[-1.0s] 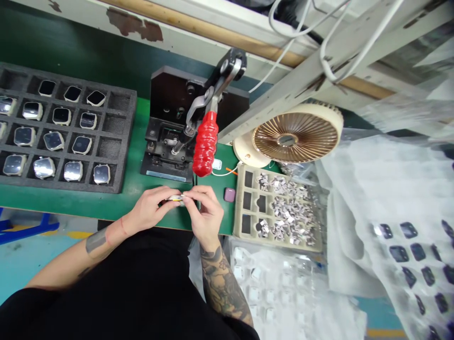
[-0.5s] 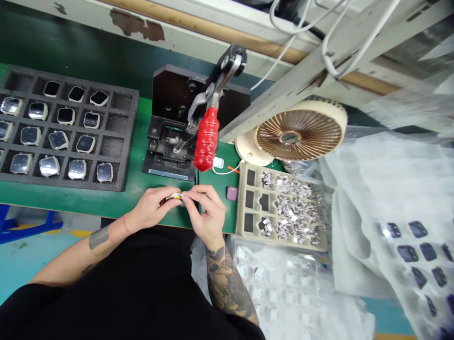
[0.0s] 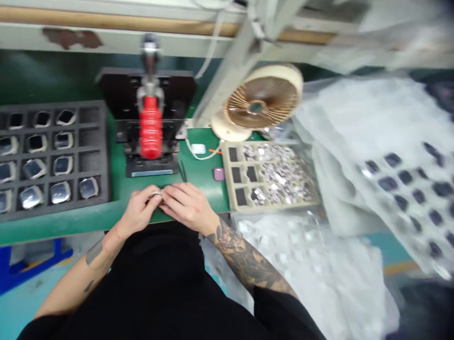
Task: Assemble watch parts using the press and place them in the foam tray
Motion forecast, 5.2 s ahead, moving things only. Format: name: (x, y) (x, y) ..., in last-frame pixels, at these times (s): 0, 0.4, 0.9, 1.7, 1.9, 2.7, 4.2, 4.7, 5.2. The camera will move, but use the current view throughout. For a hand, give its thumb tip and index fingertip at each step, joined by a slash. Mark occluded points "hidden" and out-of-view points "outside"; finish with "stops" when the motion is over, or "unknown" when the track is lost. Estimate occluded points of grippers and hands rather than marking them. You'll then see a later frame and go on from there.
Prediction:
metal watch case with yellow inner part: (157, 194) (170, 193) (197, 203) (105, 189) (104, 185) (109, 189) (145, 153) (106, 155) hidden
white watch cover: hidden hidden hidden (118, 188) (114, 183) (114, 185) hidden (105, 152) hidden
press lever with red handle: (150, 128) (150, 128) (150, 128) (150, 128) (150, 128) (182, 132) outside outside (171, 123)
watch case with white cover: hidden hidden hidden hidden hidden hidden (167, 177) (113, 174) (88, 161)
left hand: (159, 195)/(158, 204) (164, 188)/(154, 178) (182, 192)/(177, 187) (141, 197)/(141, 177) (134, 187)/(140, 178) (130, 187)/(141, 175) (148, 161)/(154, 157) (105, 175)/(113, 170) (84, 161)/(78, 148)
right hand: (158, 204)/(155, 196) (239, 234)/(238, 225) (294, 252)/(295, 239) (148, 192)/(140, 183) (146, 191)/(138, 180) (142, 171)/(154, 129) (173, 183)/(161, 165) (139, 159)/(134, 120) (125, 136)/(143, 141)

